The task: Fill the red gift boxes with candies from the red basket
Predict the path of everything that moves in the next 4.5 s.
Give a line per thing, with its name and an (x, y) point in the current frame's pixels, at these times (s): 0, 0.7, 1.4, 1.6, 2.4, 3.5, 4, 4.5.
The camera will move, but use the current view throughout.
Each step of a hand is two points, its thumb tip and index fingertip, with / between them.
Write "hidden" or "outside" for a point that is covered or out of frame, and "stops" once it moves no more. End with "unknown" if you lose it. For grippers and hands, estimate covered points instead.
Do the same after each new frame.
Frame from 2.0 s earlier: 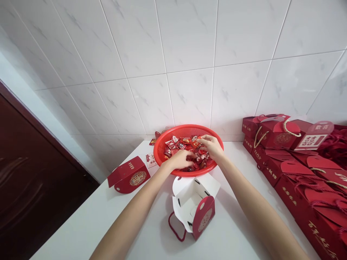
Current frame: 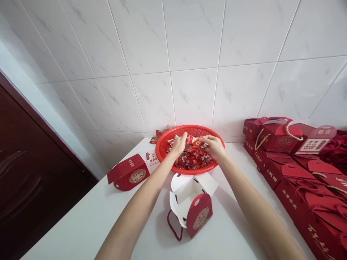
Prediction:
red gift box with red cord handles: (192, 206) (192, 206) (192, 206) (192, 206) (192, 206) (188, 213) (187, 217) (188, 218)
handful of red wrapped candies: (202, 143) (204, 142) (205, 142) (205, 142) (204, 140) (188, 217) (188, 217) hidden
right hand: (198, 139)/(203, 141) (203, 136)/(207, 139) (206, 135)/(207, 137) (205, 135)/(207, 137) (204, 134)/(207, 137) (209, 188)/(204, 178) (198, 234)/(193, 210) (202, 212)/(205, 204)

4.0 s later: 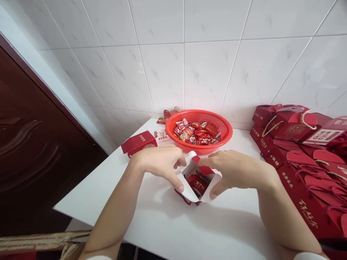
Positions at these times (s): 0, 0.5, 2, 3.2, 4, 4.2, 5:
red gift box with red cord handles: (197, 181) (197, 183) (191, 175) (193, 175) (193, 175) (194, 176) (207, 171)
right hand: (206, 194)/(202, 177) (209, 180)/(213, 174) (203, 176)/(205, 165) (202, 181)/(208, 166) (204, 180)/(206, 165) (207, 178)/(210, 165) (232, 149)/(224, 147)

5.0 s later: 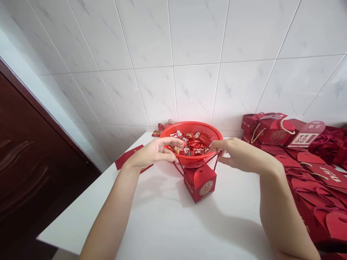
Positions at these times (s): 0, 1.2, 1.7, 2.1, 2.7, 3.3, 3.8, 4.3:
red gift box with red cord handles: (200, 181) (197, 182) (196, 182) (197, 185) (190, 180) (201, 181) (202, 183) (198, 182)
left hand: (177, 160)/(184, 146) (193, 150)/(198, 141) (198, 151)/(197, 138) (194, 169)/(203, 151) (194, 159)/(194, 159) (200, 175)/(206, 151) (201, 192)/(202, 170) (197, 187)/(201, 163)
right hand: (220, 158)/(213, 156) (192, 149)/(192, 144) (194, 149)/(193, 146) (195, 153)/(191, 149) (202, 165)/(197, 161) (201, 159)/(203, 159) (206, 163)/(209, 162) (207, 165)/(208, 164)

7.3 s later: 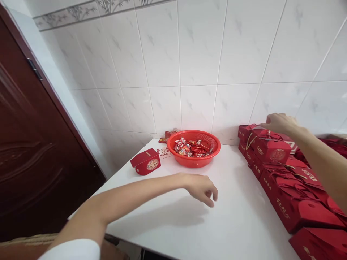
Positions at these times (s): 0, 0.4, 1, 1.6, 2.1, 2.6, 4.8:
red gift box without handles: (146, 162) (147, 162) (151, 162) (168, 195) (168, 191) (169, 189) (189, 179)
left hand: (212, 208)/(213, 206) (138, 166)/(144, 159) (142, 158)/(144, 158) (172, 163)/(172, 160) (165, 167)/(171, 172) (164, 173)/(172, 164) (190, 159)/(188, 156)
right hand: (259, 124)/(265, 126) (200, 138)/(201, 140) (185, 153)/(188, 157) (173, 178)/(171, 180) (177, 172)/(181, 179) (179, 172)/(184, 177) (200, 144)/(200, 147)

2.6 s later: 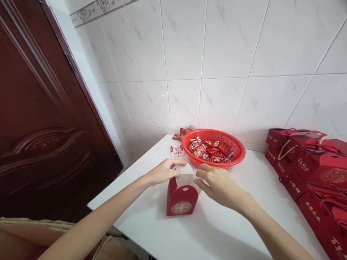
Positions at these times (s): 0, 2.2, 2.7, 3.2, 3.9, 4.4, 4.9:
red gift box without handles: (182, 194) (209, 185) stops
left hand: (178, 176)/(187, 166) (207, 162)/(204, 158) (213, 165)/(216, 164) (212, 164)/(216, 162) (218, 146)/(216, 140) (215, 149)/(219, 141) (211, 146)/(213, 143)
right hand: (196, 178)/(201, 185) (219, 146)/(219, 150) (216, 149)/(219, 151) (217, 148)/(220, 150) (218, 143)/(221, 144) (216, 145)/(220, 146) (221, 141)/(226, 143)

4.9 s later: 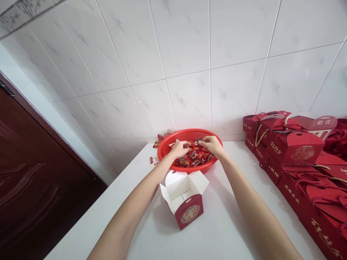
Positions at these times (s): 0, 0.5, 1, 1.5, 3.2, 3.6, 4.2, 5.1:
handful of red wrapped candies: (200, 144) (202, 141) (202, 144) (199, 155) (198, 145) (199, 144) (200, 142) (201, 142)
right hand: (198, 142)/(203, 144) (199, 142)/(205, 139) (200, 143)/(200, 143) (204, 162)/(199, 157) (195, 140)/(196, 143) (195, 141)/(196, 142) (198, 133)/(199, 141) (199, 139)/(198, 139)

